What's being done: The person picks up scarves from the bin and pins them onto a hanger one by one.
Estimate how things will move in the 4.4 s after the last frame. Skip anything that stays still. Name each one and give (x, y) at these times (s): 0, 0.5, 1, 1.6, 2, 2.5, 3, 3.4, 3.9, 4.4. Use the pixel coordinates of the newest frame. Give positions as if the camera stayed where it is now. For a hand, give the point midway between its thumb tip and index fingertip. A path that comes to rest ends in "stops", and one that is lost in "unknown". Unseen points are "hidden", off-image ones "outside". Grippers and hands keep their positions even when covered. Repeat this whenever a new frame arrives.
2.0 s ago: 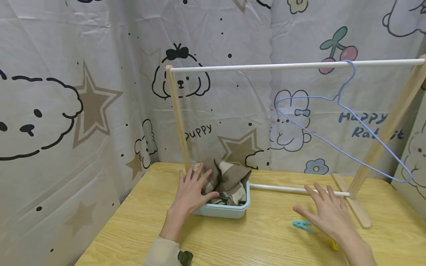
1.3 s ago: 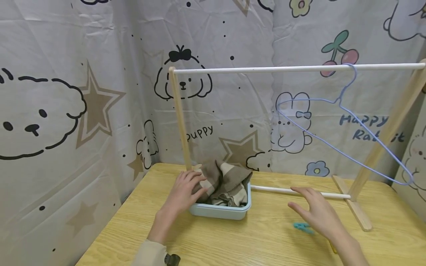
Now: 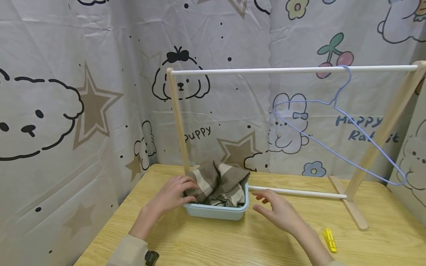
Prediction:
left hand: (198, 193) (198, 194) (198, 194) (196, 193) (198, 178) (195, 190) (192, 205) (194, 205) (196, 199) (203, 198)
right hand: (251, 197) (245, 197) (239, 202) stops

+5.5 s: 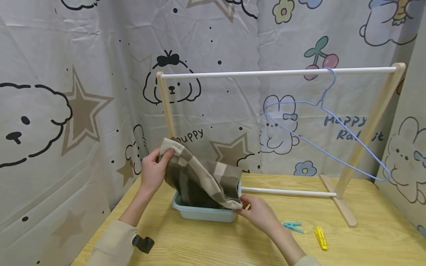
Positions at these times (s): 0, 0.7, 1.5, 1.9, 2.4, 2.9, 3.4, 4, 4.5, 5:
brown and cream plaid scarf: (198, 179) (180, 154) (154, 139) (152, 139) (150, 142) (151, 142) (151, 140) (148, 141) (154, 135) (176, 147)
blue wire hanger: (321, 104) (321, 104) (321, 104) (321, 104) (321, 104) (321, 104) (321, 104) (320, 104) (320, 88) (284, 95)
left hand: (174, 152) (159, 97) (132, 42) (133, 47) (131, 52) (131, 53) (132, 51) (130, 55) (133, 43) (163, 46)
right hand: (234, 206) (232, 204) (240, 194) (262, 181) (288, 169) (321, 152) (356, 147) (362, 150) (367, 142) (338, 149)

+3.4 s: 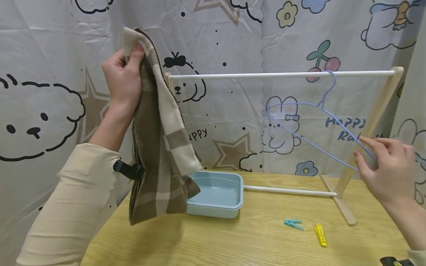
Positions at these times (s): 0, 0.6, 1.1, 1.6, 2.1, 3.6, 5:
brown and cream plaid scarf: (160, 137) (158, 138) (164, 133) (185, 143) (223, 169) (218, 195) (242, 203)
blue wire hanger: (322, 106) (321, 105) (321, 90) (287, 96) (273, 74) (243, 135) (236, 135)
left hand: (145, 54) (143, 58) (147, 47) (176, 50) (223, 87) (216, 139) (249, 149)
right hand: (355, 146) (362, 150) (366, 142) (337, 147) (317, 142) (302, 182) (295, 186)

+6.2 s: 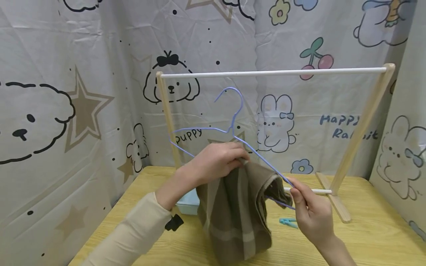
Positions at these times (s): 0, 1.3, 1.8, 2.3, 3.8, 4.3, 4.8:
brown and cream plaid scarf: (236, 207) (234, 213) (229, 209) (236, 213) (261, 217) (243, 213) (248, 217)
blue wire hanger: (232, 132) (240, 125) (241, 128) (239, 130) (250, 126) (239, 136) (238, 136)
left hand: (246, 162) (210, 147) (209, 156) (228, 172) (228, 173) (215, 150) (229, 182)
right hand: (288, 184) (305, 177) (304, 178) (301, 182) (318, 177) (311, 183) (311, 181)

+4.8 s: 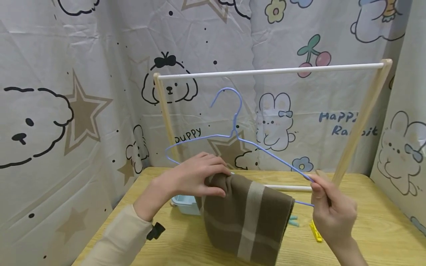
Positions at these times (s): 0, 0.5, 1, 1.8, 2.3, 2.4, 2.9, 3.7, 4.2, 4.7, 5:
brown and cream plaid scarf: (246, 216) (245, 214) (240, 214) (259, 215) (262, 218) (263, 219) (259, 216) (248, 212) (239, 201) stops
blue wire hanger: (234, 135) (245, 129) (240, 134) (243, 131) (236, 134) (242, 131) (246, 129) (226, 136) (215, 128) (216, 131) (213, 134)
left hand: (227, 182) (220, 176) (222, 177) (224, 182) (228, 177) (226, 176) (188, 144) (169, 155) (162, 154) (162, 157) (162, 159)
right hand: (308, 178) (316, 176) (314, 176) (316, 177) (314, 178) (317, 176) (326, 173) (306, 162) (297, 177) (301, 196) (307, 205)

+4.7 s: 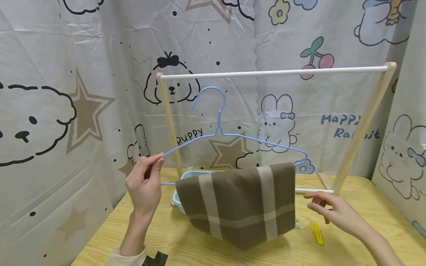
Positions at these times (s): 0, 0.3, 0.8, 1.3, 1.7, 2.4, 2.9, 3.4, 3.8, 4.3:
blue wire hanger: (219, 132) (216, 135) (219, 137) (222, 137) (221, 137) (222, 136) (224, 137) (226, 138) (229, 139) (230, 138)
yellow clothespin: (317, 233) (317, 233) (317, 233) (313, 229) (309, 213) (293, 193) (263, 183) (224, 173) (203, 173) (190, 177)
left hand: (165, 157) (164, 159) (166, 160) (168, 161) (169, 160) (169, 160) (171, 161) (173, 161) (175, 162) (177, 163)
right hand: (303, 198) (309, 207) (311, 219) (314, 220) (313, 207) (300, 190) (270, 183) (234, 172) (212, 169) (196, 170)

